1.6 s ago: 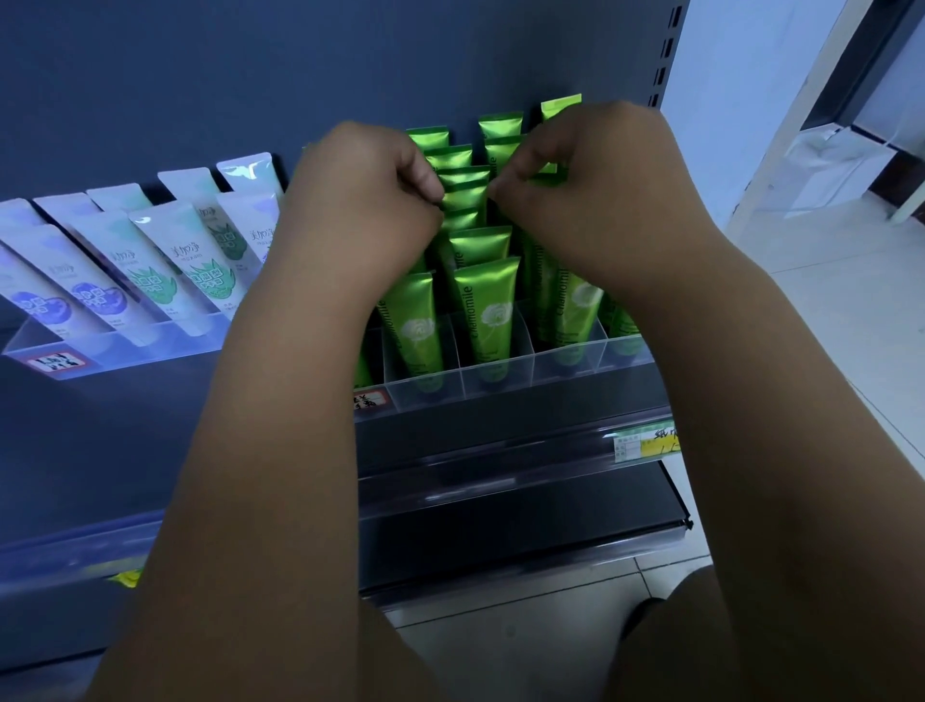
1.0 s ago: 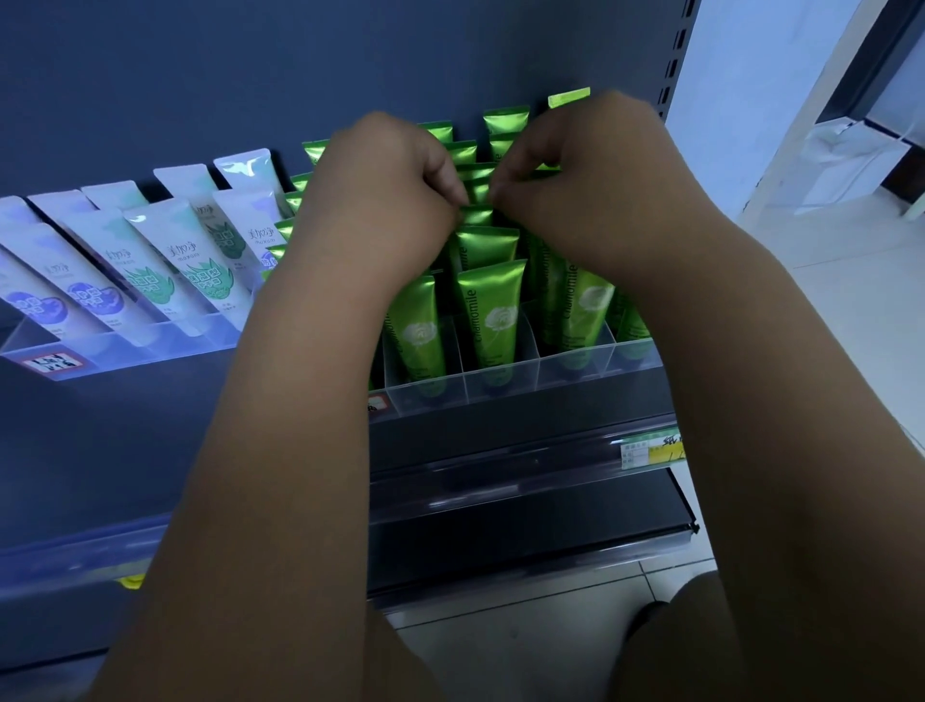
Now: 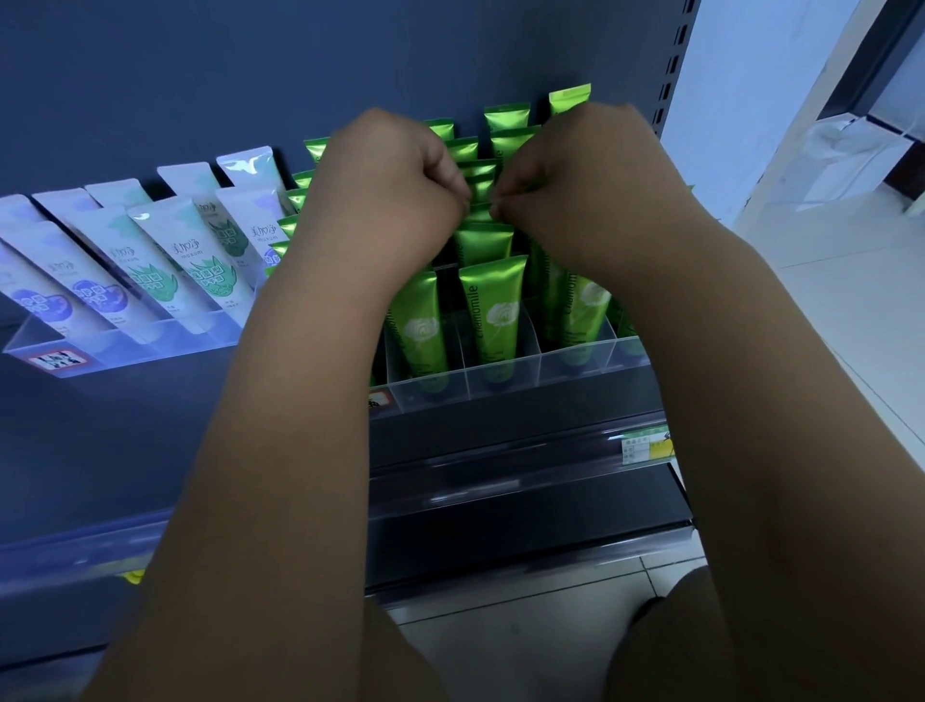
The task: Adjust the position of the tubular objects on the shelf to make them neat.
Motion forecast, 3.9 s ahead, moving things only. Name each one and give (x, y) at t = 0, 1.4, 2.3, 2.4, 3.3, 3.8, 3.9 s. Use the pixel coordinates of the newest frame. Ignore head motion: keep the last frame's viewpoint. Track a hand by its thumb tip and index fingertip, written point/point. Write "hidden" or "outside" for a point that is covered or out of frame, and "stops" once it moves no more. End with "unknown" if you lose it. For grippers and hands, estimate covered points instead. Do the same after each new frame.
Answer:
left hand: (457, 196)/(473, 203) (461, 177)/(463, 193) (445, 211)/(464, 223) (444, 213)/(462, 222) (461, 171)/(468, 184) (472, 195)/(471, 207) (471, 191)/(468, 205)
right hand: (496, 191)/(487, 195) (506, 185)/(493, 190) (507, 208)/(496, 216) (505, 207)/(498, 215) (535, 177)/(524, 188) (531, 173)/(514, 181) (528, 172)/(512, 183)

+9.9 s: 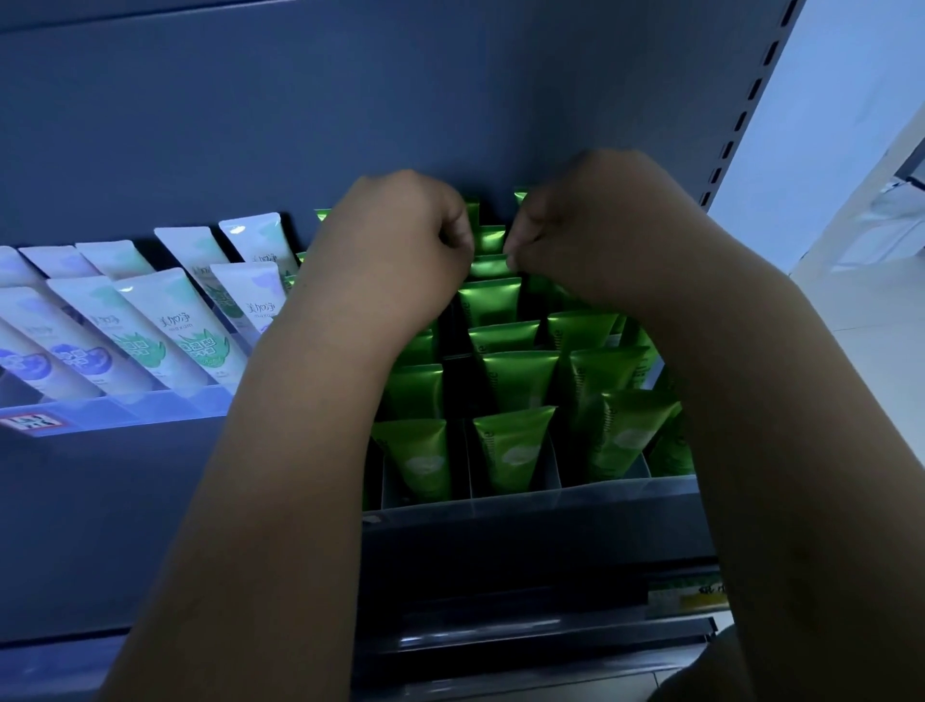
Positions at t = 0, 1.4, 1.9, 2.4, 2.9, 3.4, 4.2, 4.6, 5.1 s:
left hand: (455, 234)/(468, 250) (440, 229)/(463, 230) (448, 231)/(469, 234) (443, 232)/(467, 235) (447, 203)/(459, 208) (438, 215)/(453, 220) (435, 192)/(451, 183) (432, 196)/(449, 196) (451, 192)/(462, 203)
right hand: (525, 230)/(516, 246) (520, 212)/(501, 223) (529, 218)/(514, 234) (518, 212)/(509, 225) (524, 205)/(508, 219) (529, 210)/(503, 224) (490, 162)/(485, 174) (481, 185)/(478, 189) (493, 176)/(490, 186)

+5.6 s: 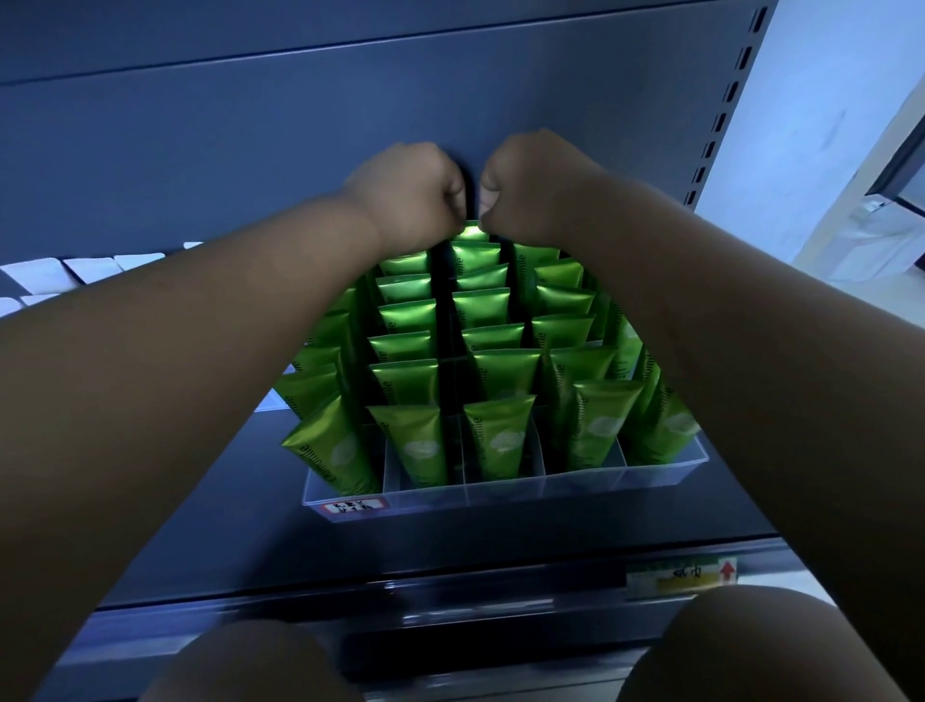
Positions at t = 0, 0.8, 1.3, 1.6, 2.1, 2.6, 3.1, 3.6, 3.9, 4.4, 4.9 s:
left hand: (449, 219)/(462, 226) (451, 225)/(459, 223) (454, 225)/(463, 224) (454, 224)/(463, 224) (464, 227)/(474, 225) (468, 230)/(475, 226) (468, 209)/(462, 219) (473, 200)/(430, 199) (529, 235)/(484, 219) (596, 333)/(571, 306) (584, 391)/(577, 359)
right hand: (494, 206)/(490, 214) (482, 229)/(480, 225) (490, 224)/(484, 227) (487, 227)/(483, 226) (496, 219)/(490, 224) (488, 220)/(487, 224) (484, 219)/(483, 219) (485, 220)/(509, 192) (557, 226)/(575, 214) (636, 296)/(631, 259) (626, 367)/(619, 339)

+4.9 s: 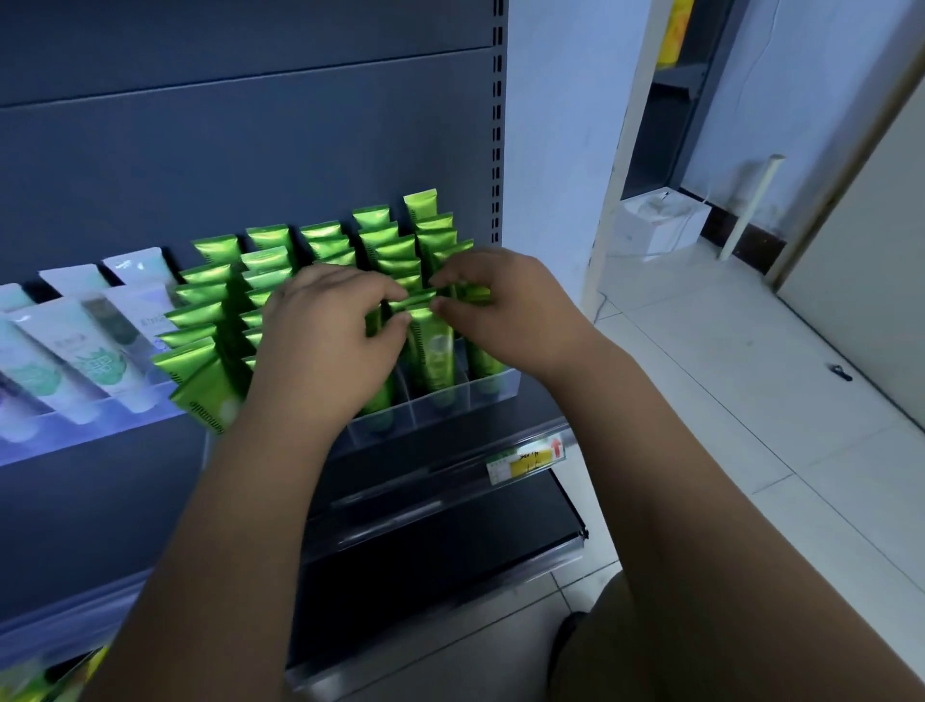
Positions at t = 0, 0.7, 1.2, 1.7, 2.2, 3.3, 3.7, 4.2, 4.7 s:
left hand: (405, 315)/(402, 299) (406, 317)/(406, 322) (397, 320)/(398, 325) (382, 298)/(392, 282) (387, 290)/(396, 292) (391, 285)/(404, 291) (392, 285)/(407, 291) (391, 285)/(405, 288) (386, 277)/(399, 278)
right hand: (438, 299)/(433, 283) (446, 312)/(439, 305) (438, 311)/(432, 310) (450, 287)/(436, 287) (442, 273)/(428, 275) (444, 268)/(430, 275) (451, 274)/(435, 281) (449, 271)/(435, 279) (441, 265)/(428, 273)

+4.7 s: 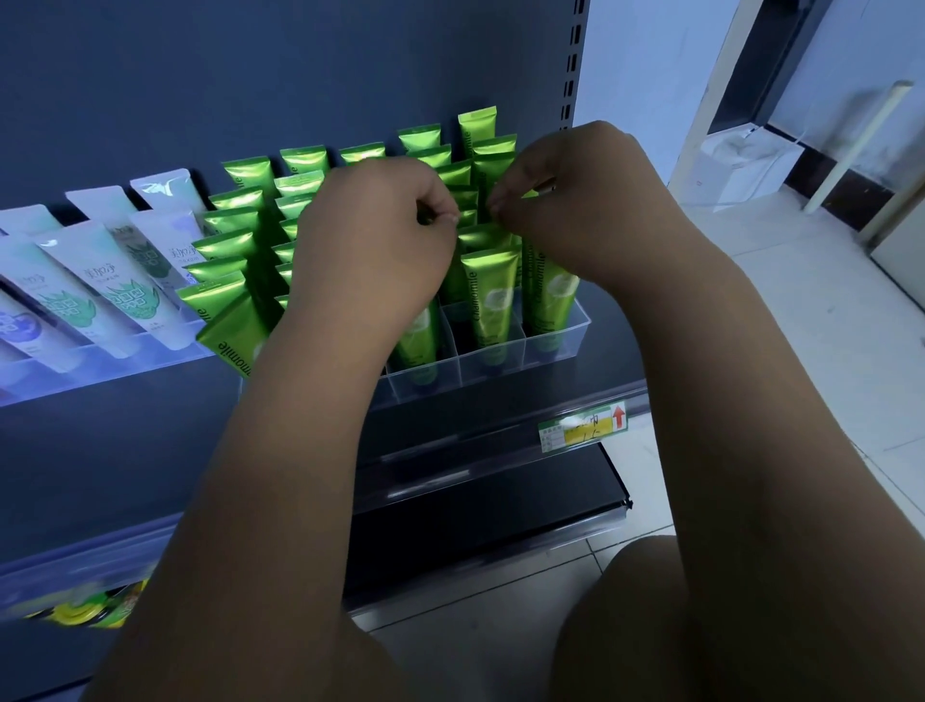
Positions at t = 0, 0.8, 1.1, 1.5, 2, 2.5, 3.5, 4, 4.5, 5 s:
left hand: (441, 206)/(457, 208) (427, 203)/(441, 206) (424, 206)/(445, 208) (432, 201)/(451, 206) (439, 198)/(455, 203) (442, 197)/(458, 205) (414, 161)/(430, 163) (423, 180)/(439, 182) (431, 176)/(442, 185) (434, 170)/(448, 182)
right hand: (508, 195)/(491, 204) (491, 169)/(489, 186) (494, 167)/(494, 182) (502, 164)/(491, 185) (508, 175)/(496, 188) (514, 173)/(506, 187) (505, 145)/(493, 160) (488, 158)/(488, 169) (496, 148)/(491, 170) (498, 150)/(492, 169)

